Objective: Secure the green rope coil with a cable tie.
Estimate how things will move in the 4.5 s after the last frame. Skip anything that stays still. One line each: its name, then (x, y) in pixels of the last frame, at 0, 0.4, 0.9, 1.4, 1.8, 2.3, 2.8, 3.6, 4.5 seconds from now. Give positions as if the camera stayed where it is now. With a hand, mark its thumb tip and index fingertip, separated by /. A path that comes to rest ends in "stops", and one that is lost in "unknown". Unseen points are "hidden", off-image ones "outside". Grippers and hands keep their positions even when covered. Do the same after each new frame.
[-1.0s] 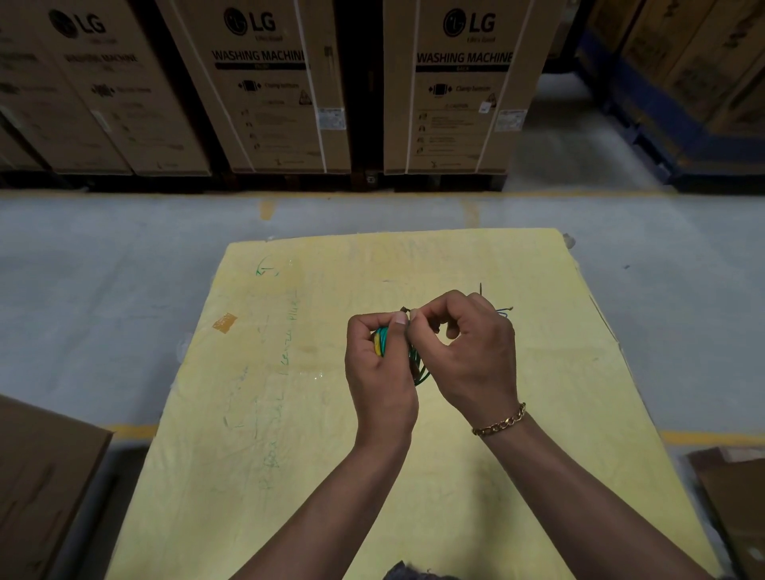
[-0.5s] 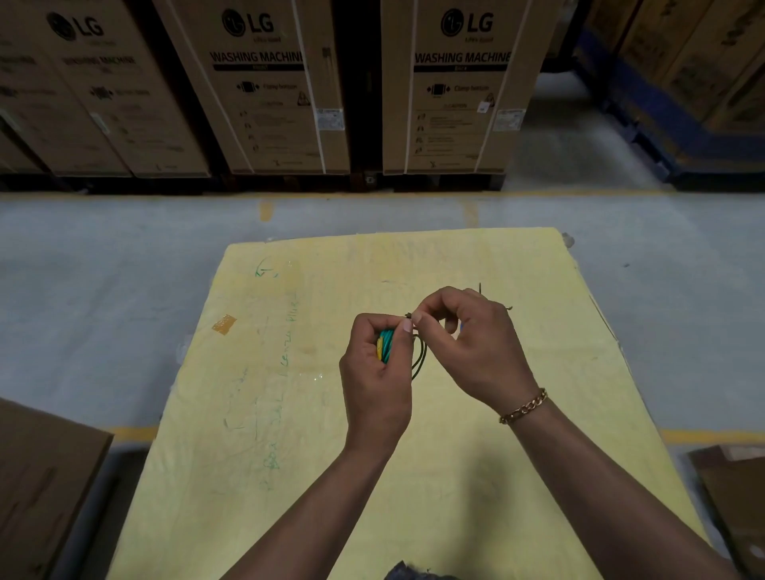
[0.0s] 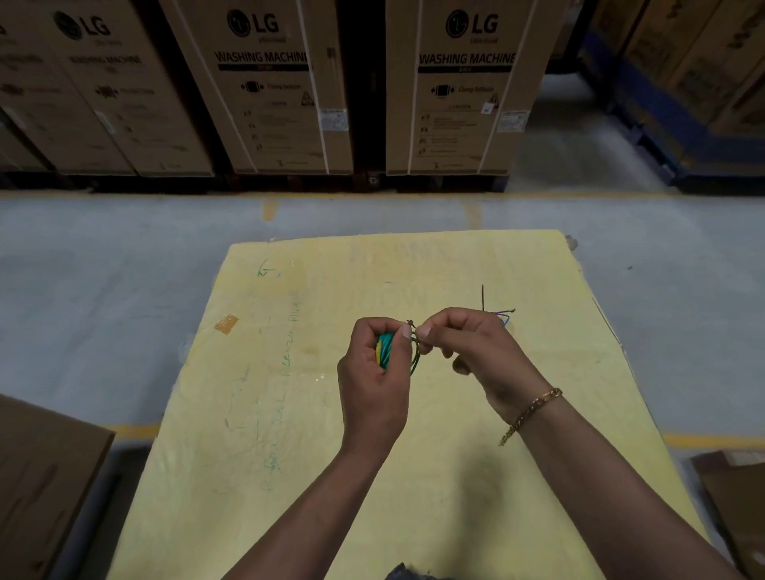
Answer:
green rope coil: (386, 352) (394, 354) (398, 359) (412, 375) (413, 377) (411, 380) (411, 380) (419, 381) (530, 335)
black cable tie: (417, 347) (424, 346) (425, 369) (420, 340) (421, 312) (420, 310) (424, 288) (420, 301) (565, 290)
left hand: (402, 329)/(402, 335) (413, 331)/(406, 335) (419, 342)/(405, 342) (412, 317)/(420, 324) (417, 327)/(432, 331) (413, 337)/(421, 340) (408, 340)/(416, 346) (403, 347)/(411, 355) (444, 358)/(445, 358)
right hand: (420, 329)/(422, 339) (419, 319)/(415, 314) (413, 323)/(411, 325) (411, 312)/(408, 316) (436, 277)/(428, 281) (425, 290)/(425, 294) (410, 321)/(412, 330) (420, 375)/(420, 379) (536, 325)/(540, 336)

